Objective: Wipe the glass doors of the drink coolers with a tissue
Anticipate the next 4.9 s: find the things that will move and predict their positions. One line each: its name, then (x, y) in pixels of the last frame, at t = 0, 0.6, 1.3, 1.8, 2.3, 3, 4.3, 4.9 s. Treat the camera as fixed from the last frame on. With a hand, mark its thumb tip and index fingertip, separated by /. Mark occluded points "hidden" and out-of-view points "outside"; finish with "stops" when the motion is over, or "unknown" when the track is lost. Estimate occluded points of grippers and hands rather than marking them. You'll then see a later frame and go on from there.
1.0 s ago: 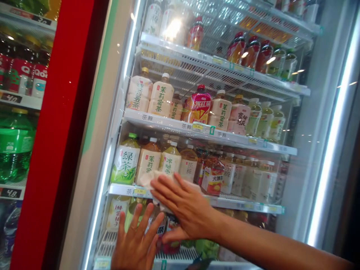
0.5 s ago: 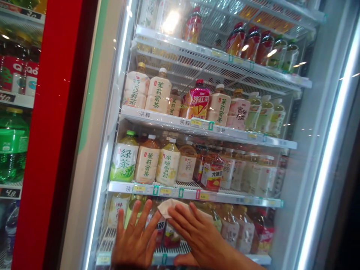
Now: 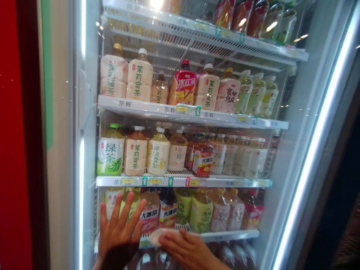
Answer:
white tissue: (161, 237) (231, 192) (257, 213) (264, 202) (279, 183) (252, 204) (214, 164) (192, 201)
left hand: (142, 216)/(144, 202) (168, 228)/(178, 216) (218, 215)/(233, 201) (217, 214)/(232, 200) (220, 215)/(234, 201) (219, 216)/(234, 201) (179, 209)/(189, 193) (177, 211)/(186, 194)
right hand: (168, 268)/(158, 239) (209, 219)/(230, 196) (228, 221)/(255, 207) (239, 212)/(268, 200) (246, 199)/(277, 184) (227, 218)/(251, 199) (194, 194)/(208, 169) (190, 237)/(188, 208)

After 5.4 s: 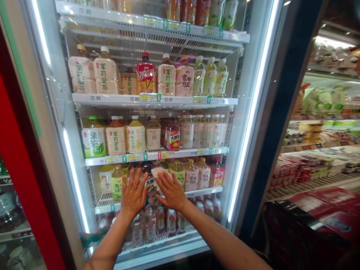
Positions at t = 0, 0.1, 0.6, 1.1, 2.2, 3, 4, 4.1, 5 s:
white tissue: (160, 175) (158, 186) (159, 186) (163, 185) (183, 174) (193, 152) (182, 153) (182, 161) (165, 159)
right hand: (156, 193)/(155, 177) (155, 203)/(151, 187) (155, 199)/(153, 185) (157, 197)/(159, 183) (173, 185)/(181, 172) (179, 166)/(191, 153) (175, 169)/(179, 156) (174, 175)/(179, 162) (158, 178)/(159, 164)

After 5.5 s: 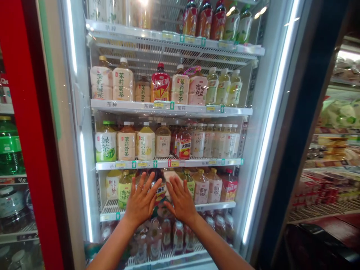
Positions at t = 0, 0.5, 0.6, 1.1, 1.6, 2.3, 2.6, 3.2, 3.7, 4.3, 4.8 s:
white tissue: (172, 178) (158, 205) (161, 170) (159, 191) (158, 187) (182, 134) (169, 168) (188, 49) (185, 12) outside outside
left hand: (156, 192)/(160, 179) (144, 190)/(149, 177) (144, 190)/(148, 177) (144, 191)/(148, 178) (143, 190)/(148, 177) (143, 191)/(148, 178) (143, 190)/(147, 178) (159, 83)/(165, 55) outside outside outside
right hand: (164, 200)/(167, 183) (165, 225)/(157, 206) (161, 199)/(158, 178) (173, 213)/(160, 194) (171, 209)/(158, 191) (171, 167)/(176, 142) (178, 191)/(167, 171) (183, 92)/(182, 75) (195, 37)/outside outside outside

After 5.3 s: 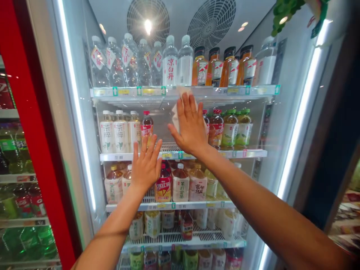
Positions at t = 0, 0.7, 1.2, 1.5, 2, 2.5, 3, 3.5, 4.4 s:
white tissue: (181, 106) (168, 167) (181, 178) (196, 143) (189, 160) (180, 180) (177, 186) (178, 173) (177, 150)
left hand: (160, 158)/(162, 140) (154, 172)/(155, 157) stops
right hand: (168, 129)/(180, 100) (153, 188)/(161, 165) (164, 191)/(177, 170) (179, 167)/(194, 146) (170, 181)/(184, 161) (160, 196)/(172, 174) (160, 203)/(171, 181) (163, 193)/(173, 172) (215, 151)/(229, 133)

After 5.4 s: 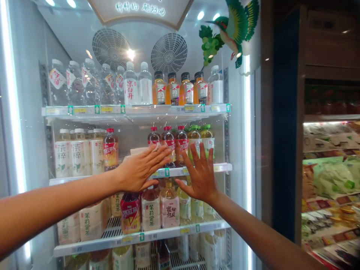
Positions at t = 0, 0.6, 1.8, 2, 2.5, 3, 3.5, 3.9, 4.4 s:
white tissue: (138, 154) (106, 147) (106, 186) (112, 138) (123, 155) (132, 169) (108, 150) (93, 173) (75, 202)
left hand: (159, 174)/(174, 155) (138, 176)/(135, 141) (134, 198)/(142, 169) (148, 174)/(146, 144) (165, 207)/(174, 173) (155, 207)/(167, 180) (136, 183)/(135, 153) (116, 200)/(113, 169) (97, 229)/(110, 198)

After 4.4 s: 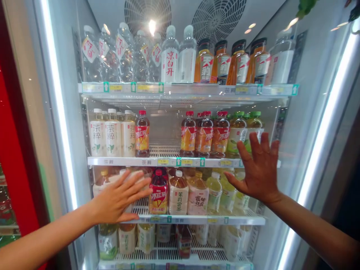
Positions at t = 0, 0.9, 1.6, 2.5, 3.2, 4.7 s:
white tissue: (117, 180) (137, 139) (174, 139) (163, 169) hidden (168, 143)
left hand: (138, 208)/(151, 181) (163, 183)/(171, 152) (201, 185)/(219, 154) (187, 205)/(200, 171) (148, 176)/(141, 143) (202, 184)/(201, 147)
right hand: (222, 170)/(240, 143) (222, 169)/(243, 142) (223, 168)/(250, 140) (222, 168)/(248, 141) (222, 169)/(241, 143) (222, 170)/(243, 143)

